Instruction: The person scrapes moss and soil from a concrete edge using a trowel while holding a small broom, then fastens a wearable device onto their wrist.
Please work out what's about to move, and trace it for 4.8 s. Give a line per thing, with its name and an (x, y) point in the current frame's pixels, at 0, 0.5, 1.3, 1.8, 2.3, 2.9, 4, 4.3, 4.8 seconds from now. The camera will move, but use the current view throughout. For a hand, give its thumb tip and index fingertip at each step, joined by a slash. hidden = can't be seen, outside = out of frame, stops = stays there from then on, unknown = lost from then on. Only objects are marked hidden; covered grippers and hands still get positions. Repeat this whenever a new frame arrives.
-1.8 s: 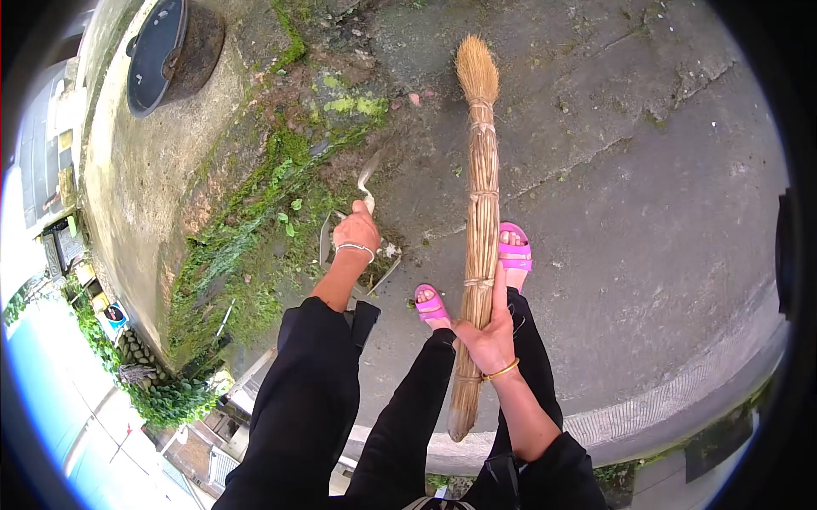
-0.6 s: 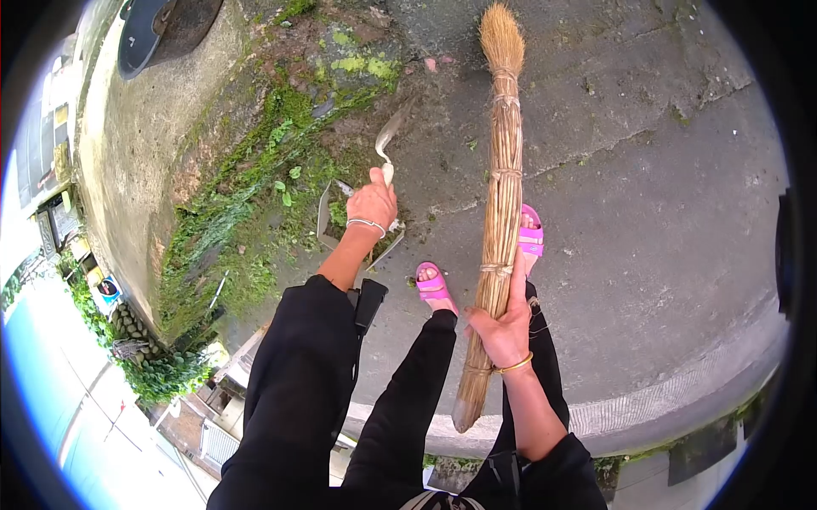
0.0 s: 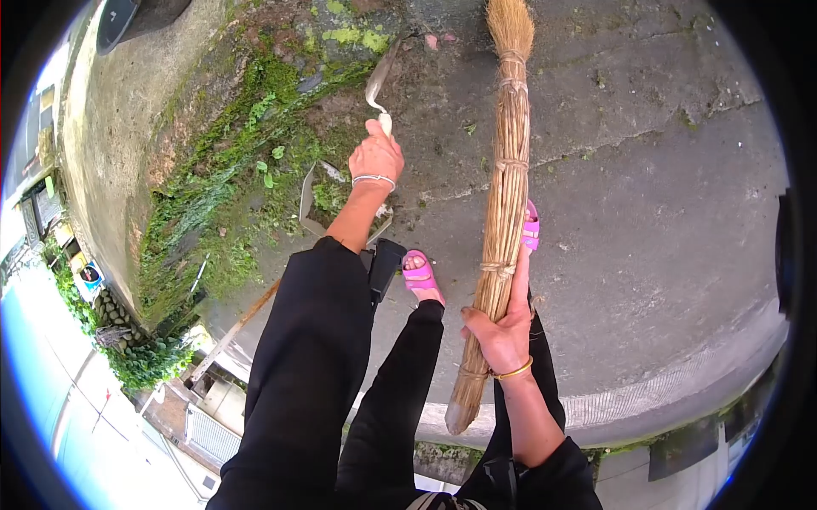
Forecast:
metal trowel with wooden handle: (374, 87) (380, 86) (362, 108) (345, 244) (257, 363) (169, 308) (184, 324) (253, 340) (310, 334)
small straw broom: (508, 198) (509, 198) (508, 201) (513, 219) (621, 302) (483, 305) (368, 339) (579, 148) (638, 88)
left hand: (391, 138)/(375, 132) (389, 142)/(376, 132) (371, 157)/(358, 145) (356, 289)/(342, 281) (276, 391)/(252, 369) (202, 336)/(217, 339) (229, 347)/(211, 332) (277, 367)/(262, 357) (331, 379)/(314, 370)
right hand: (470, 311)/(525, 246) (471, 312)/(523, 248) (472, 313)/(524, 248) (484, 318)/(532, 262) (570, 372)/(636, 318) (454, 375)/(519, 323) (385, 391)/(396, 340) (520, 203)/(582, 124) (595, 297)/(689, 163)

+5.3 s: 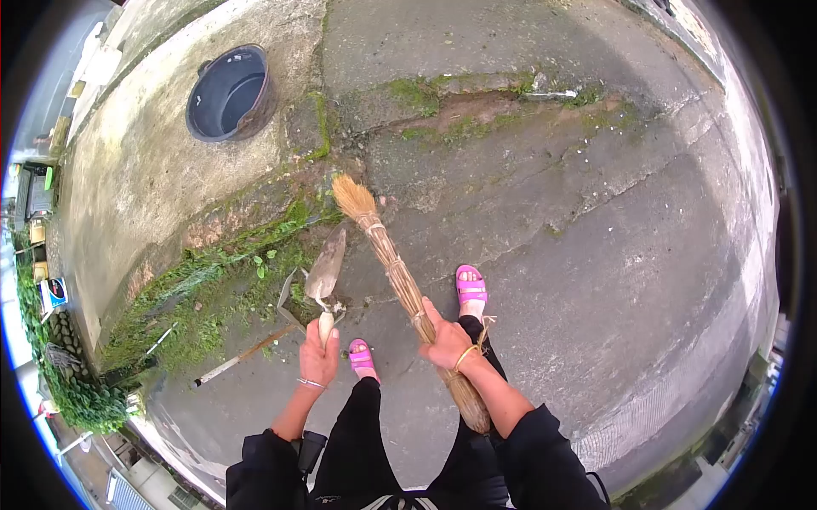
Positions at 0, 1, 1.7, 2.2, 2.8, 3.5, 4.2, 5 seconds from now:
metal trowel with wooden handle: (324, 283) (386, 120) (435, 124) (400, 121) (416, 121) (428, 150) (341, 132) (411, 142)
small straw broom: (408, 296) (385, 304) (383, 312) (390, 331) (391, 336) (387, 305) (384, 311) (391, 306)
left hand: (335, 333)/(323, 321) (393, 132)/(395, 145) (448, 145)/(444, 156) (414, 145)/(408, 155) (430, 151)/(416, 158) (422, 183)/(408, 177) (363, 163)/(348, 166) (404, 176)/(390, 172)
right hand: (431, 348)/(432, 296) (386, 351)/(399, 316) (385, 360)/(395, 321) (385, 354)/(400, 314) (384, 358)/(400, 317) (390, 349)/(404, 309) (385, 351)/(400, 314) (390, 347)/(405, 310)

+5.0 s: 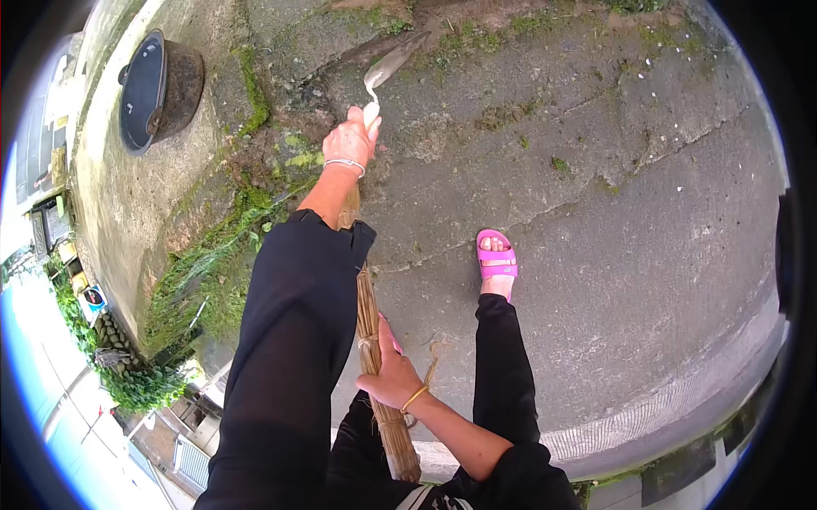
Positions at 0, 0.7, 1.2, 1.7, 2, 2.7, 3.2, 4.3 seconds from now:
metal trowel with wooden handle: (380, 74) (388, 171) (381, 142) (380, 141) (331, 82) (343, 96) (370, 159) (59, 377)
small straw broom: (368, 319) (361, 313) (361, 316) (359, 324) (359, 318) (364, 320) (403, 337) outside
left hand: (378, 124)/(357, 121) (358, 199)/(348, 183) (359, 181)/(344, 171) (362, 183)/(348, 175) (333, 136)/(314, 135) (347, 148)/(328, 146) (380, 183)/(387, 203) (71, 405)/(97, 418)
right hand: (362, 377)/(390, 320) (359, 381)/(388, 321) (360, 380)/(387, 322) (356, 381)/(383, 324) (356, 383)/(385, 325) (363, 380)/(391, 323) (395, 410)/(413, 346) outside

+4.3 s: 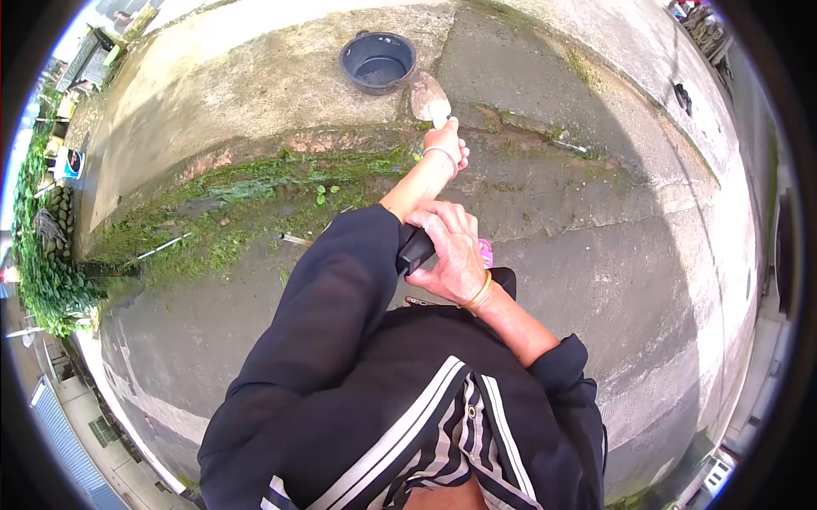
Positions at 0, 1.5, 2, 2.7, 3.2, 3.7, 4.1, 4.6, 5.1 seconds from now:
metal trowel with wooden handle: (431, 105) (452, 192) (443, 153) (491, 102) (567, 127) (561, 145) (543, 159) (478, 165) (453, 197)
left hand: (453, 118)/(454, 133) (399, 161)/(386, 149) (436, 191)/(422, 184) (485, 162)/(470, 142) (550, 309)/(552, 284) (546, 298)/(554, 290) (546, 308)/(557, 302) (539, 313)/(531, 305) (555, 273)/(548, 260)
right hand: (415, 270)/(411, 222) (371, 238)/(368, 225) (404, 229)/(384, 203) (469, 120)/(467, 126) (548, 121)/(547, 125) (542, 144)/(539, 149) (525, 162)/(521, 167) (475, 198)/(478, 207) (495, 191)/(504, 196)

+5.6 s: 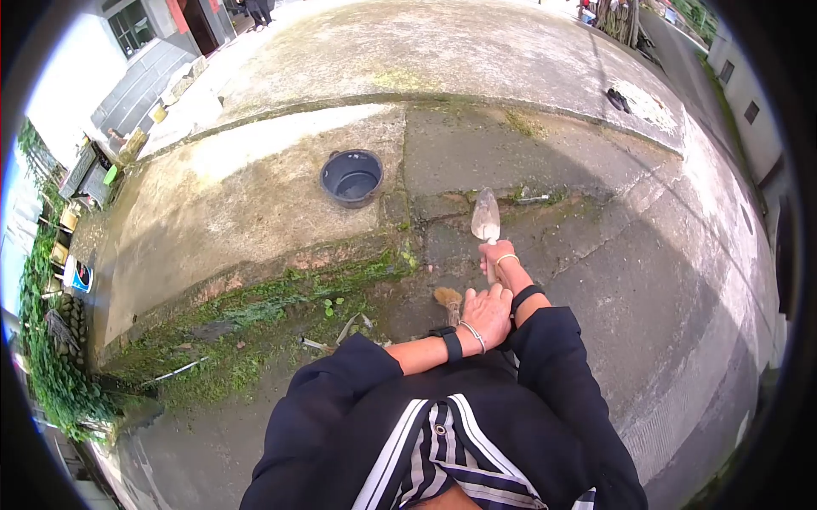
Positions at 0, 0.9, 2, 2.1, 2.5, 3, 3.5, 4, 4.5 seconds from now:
metal trowel with wooden handle: (488, 227) (517, 199) (485, 192) (486, 197) (481, 229) (414, 255) (423, 266) (441, 246) (363, 255)
left hand: (501, 319)/(502, 303) (495, 278)/(487, 257) (522, 297)/(516, 293) (520, 293)/(516, 290) (378, 209)/(385, 216) (373, 198)/(380, 202) (402, 207)/(399, 211) (374, 309)/(378, 316) (392, 291)/(385, 300)
right hand: (477, 246)/(481, 250) (504, 192)/(503, 194) (477, 218)/(481, 216) (479, 211)/(481, 213) (481, 245)/(482, 247) (422, 276)/(415, 268) (421, 279)/(419, 276) (435, 283)/(438, 276) (413, 310)/(416, 293)

